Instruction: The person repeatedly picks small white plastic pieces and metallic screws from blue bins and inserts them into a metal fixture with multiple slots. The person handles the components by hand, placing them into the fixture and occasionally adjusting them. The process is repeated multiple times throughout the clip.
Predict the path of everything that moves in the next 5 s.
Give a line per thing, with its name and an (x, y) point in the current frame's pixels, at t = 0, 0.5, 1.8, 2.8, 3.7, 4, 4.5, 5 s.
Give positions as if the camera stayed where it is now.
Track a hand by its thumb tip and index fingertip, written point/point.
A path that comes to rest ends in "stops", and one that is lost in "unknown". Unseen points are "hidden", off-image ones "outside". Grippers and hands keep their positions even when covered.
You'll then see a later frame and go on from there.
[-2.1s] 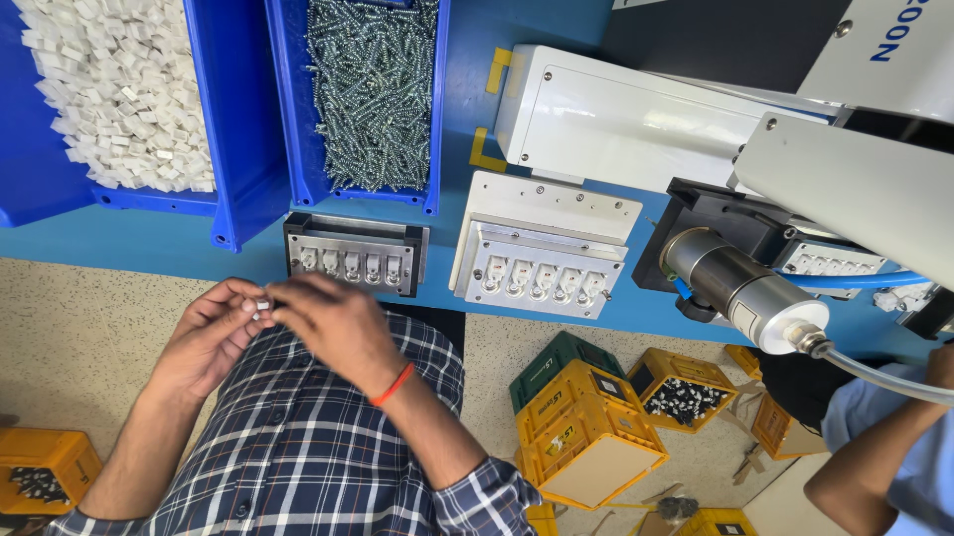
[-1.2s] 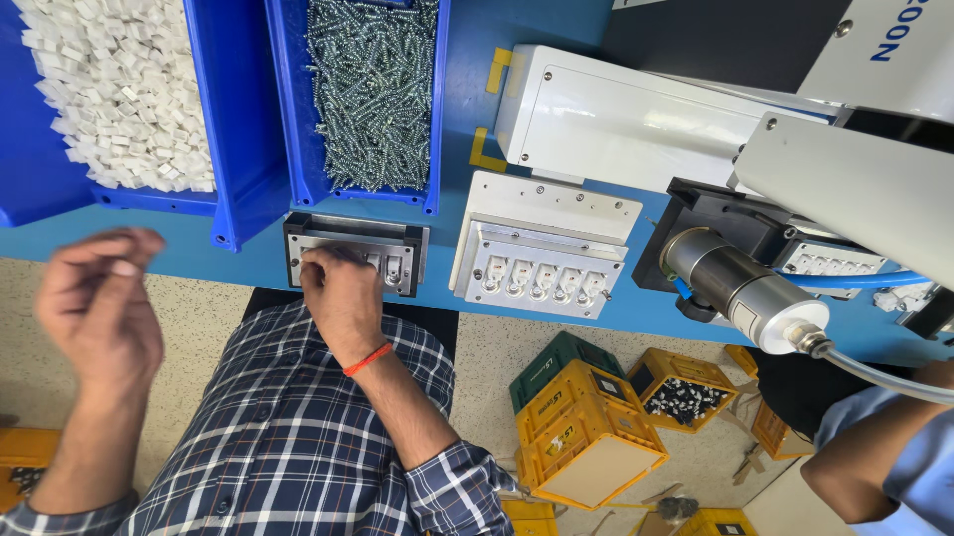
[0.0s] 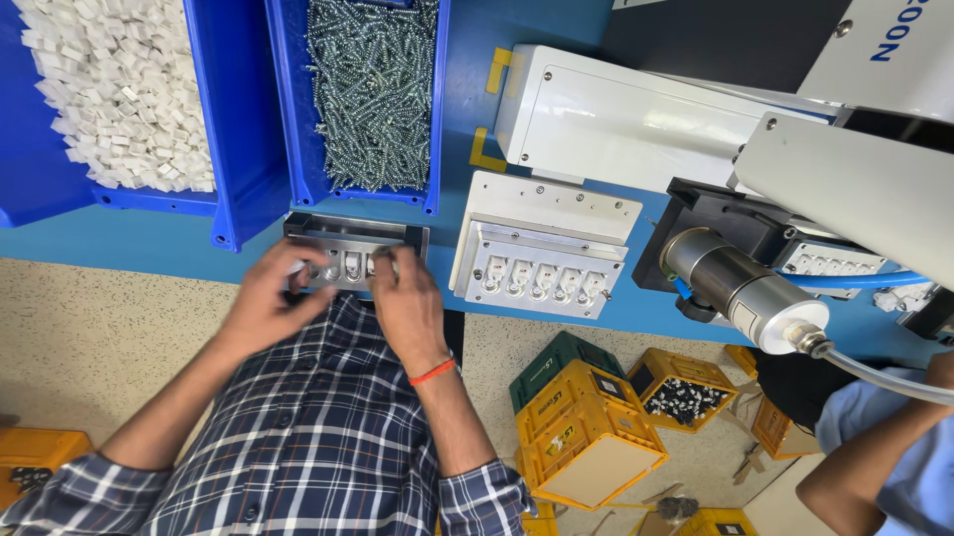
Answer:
metal five-slot fixture plate: (352, 265) (352, 265) hidden (663, 313) (658, 307) stops
metal five-slot fixture plate: (544, 278) (544, 278) (544, 278) (547, 281) (332, 286) (352, 275) (353, 268) (358, 258)
metal five-slot fixture plate: (832, 264) (832, 264) (832, 264) (832, 264) (745, 345) (613, 363) (543, 291) (548, 277)
small white plastic pieces: (316, 272) (290, 283) hidden hidden hidden hidden hidden hidden
left hand: (330, 295)/(325, 264) (286, 286)/(300, 270) (336, 272)/(325, 230) (531, 287)/(561, 242) (327, 315)/(327, 256) (346, 301)/(350, 244) (351, 293)/(359, 236) (378, 319)/(366, 277)

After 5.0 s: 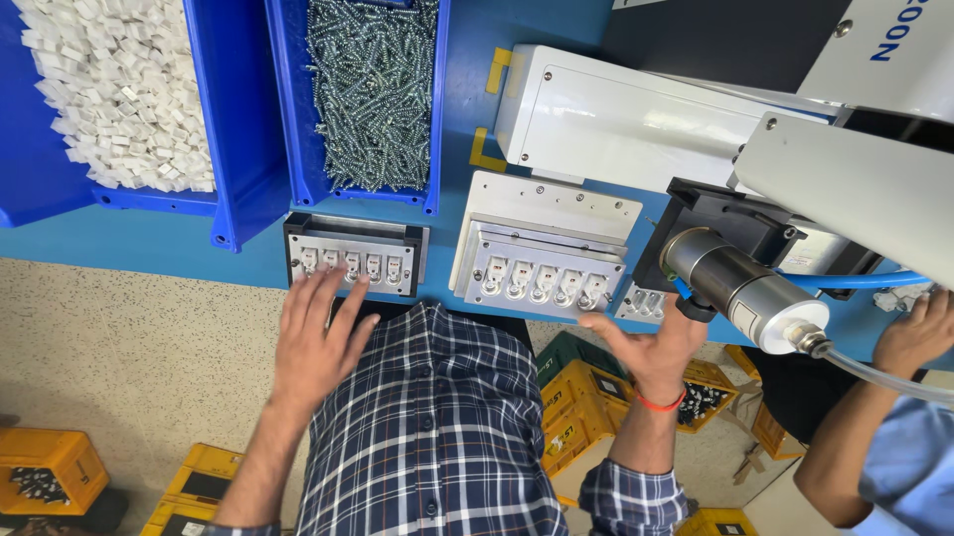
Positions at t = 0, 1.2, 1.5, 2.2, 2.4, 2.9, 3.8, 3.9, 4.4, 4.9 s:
bunch of metal screws: hidden hidden hidden (369, 147) (360, 185) (327, 283) (330, 238) (332, 222) (343, 197) (320, 273)
left hand: (377, 317)/(365, 276) (406, 157)/(392, 89) (402, 142)/(400, 115) (374, 155)/(374, 144) (366, 192)/(368, 183) (330, 290)/(336, 275) (301, 246)/(317, 252) (311, 219)/(319, 234) (328, 186)/(359, 174) (325, 278)/(341, 285)
right hand: (560, 320)/(635, 253) (767, 200)/(843, 189) (647, 307)/(660, 292) (624, 334)/(635, 325) (569, 376)/(572, 369) (344, 326)/(361, 298) (328, 283)/(323, 263) (326, 271)/(323, 250) (356, 240)/(357, 218) (341, 306)/(337, 285)

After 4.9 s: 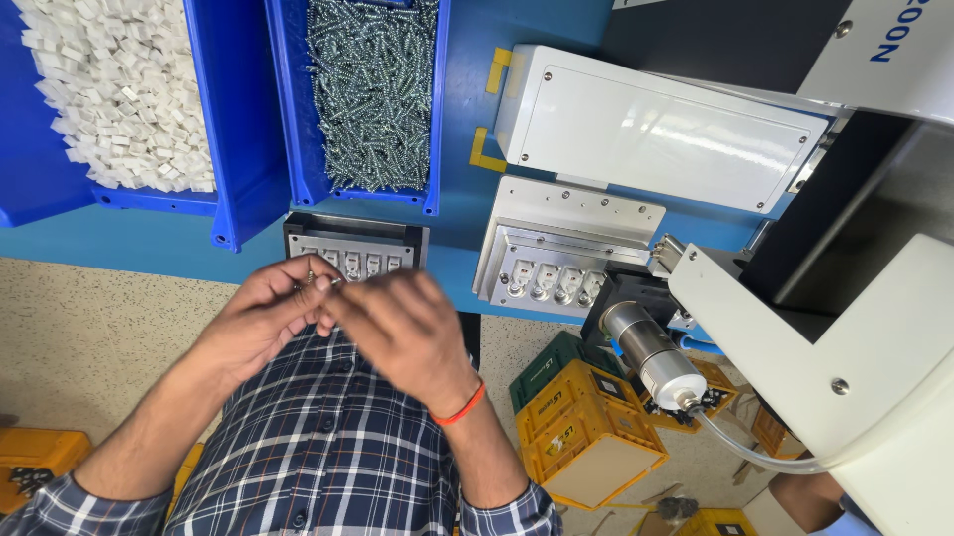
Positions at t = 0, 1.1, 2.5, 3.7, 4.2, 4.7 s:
bunch of metal screws: (317, 278) (301, 305) (315, 312) (291, 299) (292, 305) (287, 299)
left hand: (322, 283)/(338, 290) (302, 308)/(316, 306) (332, 318)/(346, 317) (293, 306)/(312, 280) (304, 312)/(317, 303) (281, 300)/(298, 293)
right hand: (337, 313)/(333, 291) (394, 279)/(398, 274) (343, 328)/(346, 316) (341, 295)/(349, 275) (316, 321)/(317, 308) (347, 291)/(352, 281)

